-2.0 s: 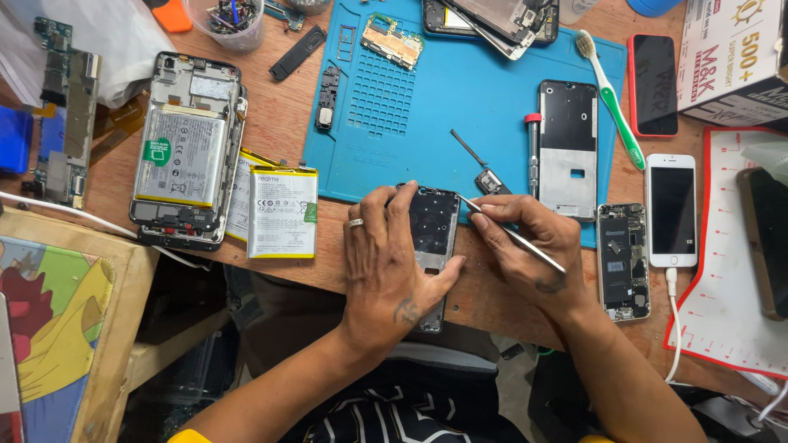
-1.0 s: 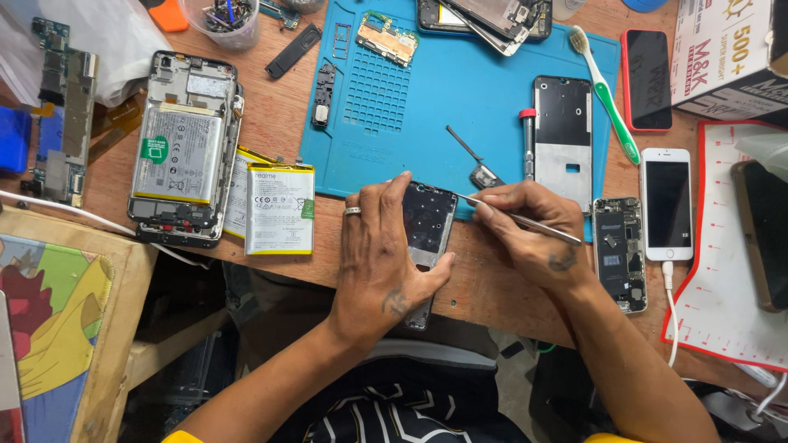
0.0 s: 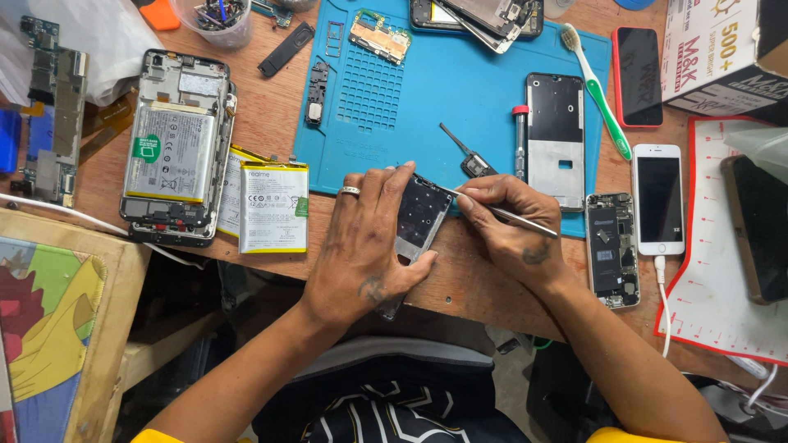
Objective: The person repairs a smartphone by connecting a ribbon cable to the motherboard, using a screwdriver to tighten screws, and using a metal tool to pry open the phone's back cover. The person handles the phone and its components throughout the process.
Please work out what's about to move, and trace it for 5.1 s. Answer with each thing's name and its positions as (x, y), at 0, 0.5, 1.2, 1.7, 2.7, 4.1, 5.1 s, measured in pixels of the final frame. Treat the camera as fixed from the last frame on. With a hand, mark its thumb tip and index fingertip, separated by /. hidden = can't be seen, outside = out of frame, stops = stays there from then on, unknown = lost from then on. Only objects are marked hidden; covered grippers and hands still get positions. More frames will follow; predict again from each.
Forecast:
black and silver phone frame with glue residue: (406, 244) (404, 244) (403, 250) (403, 248) (391, 249) (380, 238) (386, 241)
thin metal pry tool: (505, 214) (506, 212) (502, 220) (501, 220) (505, 234) (499, 239) (487, 272)
left hand: (430, 260)/(406, 164) (435, 259)/(404, 166) (427, 177)/(424, 179) (415, 164)/(409, 170) (330, 326)/(339, 310) (415, 259)/(398, 178) (417, 264)/(408, 194)
right hand: (463, 201)/(465, 199) (464, 202)/(469, 201) (463, 206)/(469, 206) (464, 207)/(470, 204) (466, 223)/(470, 212) (462, 223)/(463, 209) (459, 246)/(462, 234)

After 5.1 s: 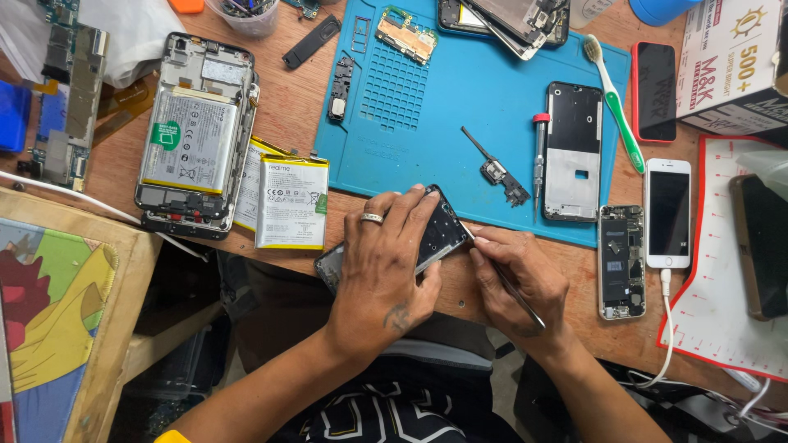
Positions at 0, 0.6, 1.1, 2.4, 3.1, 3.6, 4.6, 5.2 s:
thin metal pry tool: (504, 277) (500, 274) (504, 271) (494, 263) (502, 264) (500, 263) (498, 257) (496, 254)

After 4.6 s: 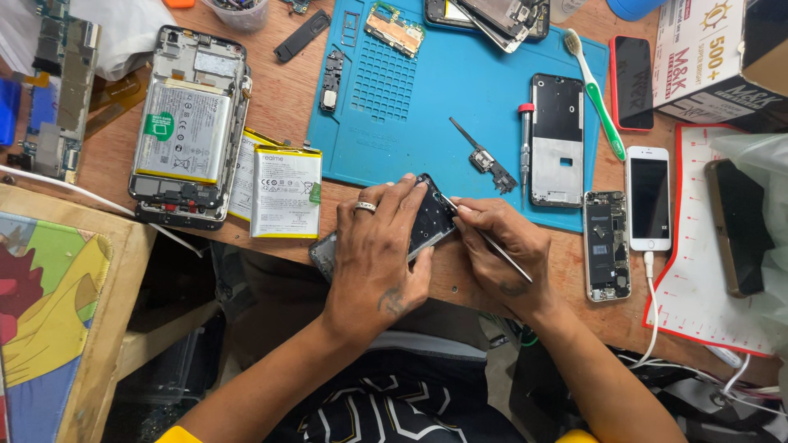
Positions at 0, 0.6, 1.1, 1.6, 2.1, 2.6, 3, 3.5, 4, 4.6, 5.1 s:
thin metal pry tool: (488, 239) (485, 236) (489, 239) (487, 240) (479, 248) (478, 248) (479, 214) (487, 220) (463, 229) (474, 237) (469, 230)
right hand: (458, 222)/(459, 214) (458, 222)/(458, 214) (460, 220)/(461, 215) (458, 219)/(460, 213) (452, 221)/(458, 215) (451, 219)/(456, 214) (447, 198)/(448, 189) (455, 201)/(458, 196) (443, 206)/(445, 197) (448, 214)/(455, 207) (446, 209)/(448, 199)

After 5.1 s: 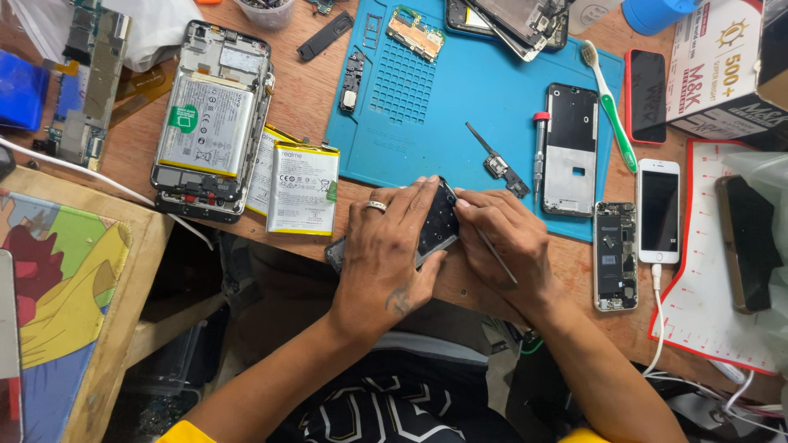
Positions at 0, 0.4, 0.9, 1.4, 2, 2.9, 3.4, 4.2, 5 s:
black and silver phone frame with glue residue: (401, 234) (405, 237) (401, 240) (401, 240) (402, 252) (398, 230) (388, 234) (421, 268) (451, 314)
thin metal pry tool: (484, 237) (507, 214) (520, 248) (519, 229) (501, 242) (487, 252) (482, 251) (500, 244) (512, 254)
left hand: (441, 256)/(432, 178) (441, 259)/(431, 177) (460, 250)/(454, 228) (338, 296)/(311, 308) (395, 317)/(328, 250) (422, 269)/(391, 170) (380, 234)/(380, 182) (444, 296)/(424, 222) (459, 336)/(467, 281)
right hand: (461, 215)/(464, 205) (478, 197)/(482, 189) (489, 246)/(493, 237) (488, 217)/(493, 205) (468, 224)/(470, 213) (457, 236)/(456, 223) (453, 234)/(458, 227) (464, 230)/(460, 212) (460, 241)/(463, 238)

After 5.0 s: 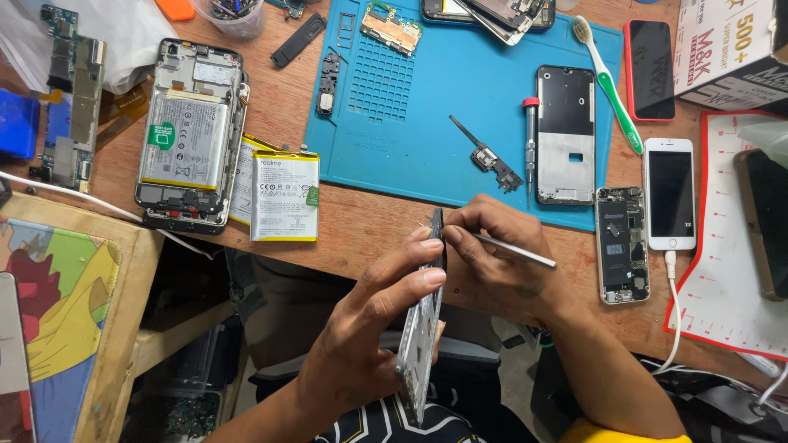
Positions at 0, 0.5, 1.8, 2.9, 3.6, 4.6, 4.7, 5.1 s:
black and silver phone frame with glue residue: (422, 314) (414, 307) (383, 194) (396, 228) (395, 236) stops
thin metal pry tool: (502, 245) (505, 251) (488, 269) (485, 273) (478, 279) (478, 274) (476, 269) (471, 263)
left hand: (443, 333)/(436, 279) (443, 326)/(421, 261) (400, 196)/(373, 146) (410, 224)/(368, 186) (412, 228)/(391, 197) (406, 230)/(346, 204) stops
right hand: (447, 234)/(452, 231) (458, 226)/(474, 231) (466, 248)/(467, 247) (463, 252)/(466, 248) (456, 264)/(467, 257) (456, 259)/(468, 251) (453, 255)/(466, 245) (456, 252)/(465, 242)

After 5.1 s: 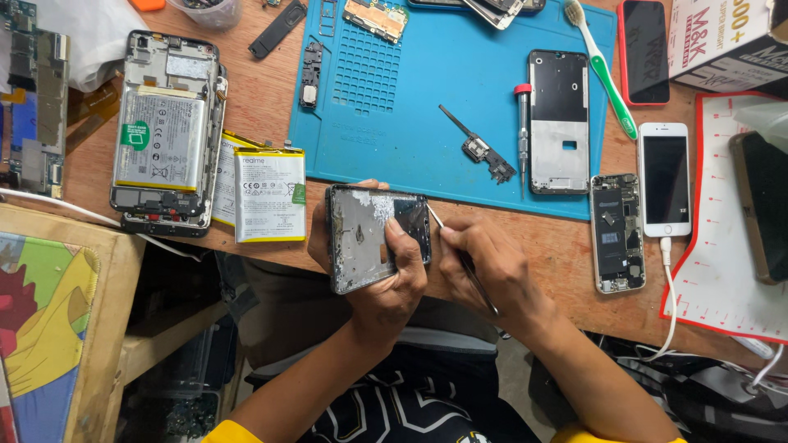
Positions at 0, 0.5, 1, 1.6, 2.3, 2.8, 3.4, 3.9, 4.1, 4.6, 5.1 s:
black and silver phone frame with glue residue: (379, 236) (371, 224) (364, 175) (365, 181) (375, 161) (375, 154) stops
thin metal pry tool: (463, 260) (466, 262) (467, 247) (485, 262) (478, 260) (477, 248) (479, 256) (471, 252) (473, 257) (465, 254) (457, 249)
left hand: (393, 225)/(331, 199) (387, 217)/(324, 179) (382, 178)/(354, 176) (385, 188)/(359, 171) (401, 157)/(332, 115) (389, 158)/(334, 116) (395, 158)/(352, 104) (392, 159)/(356, 107) stops
right hand: (447, 249)/(456, 239) (449, 242)/(457, 237) (448, 232)/(454, 227) (462, 236)/(467, 236) (453, 235)/(461, 235) (454, 234)/(463, 231) (452, 232)/(460, 232) (447, 231)/(454, 228) (447, 236)/(452, 232) (443, 234)/(450, 230) (440, 232)/(448, 230)

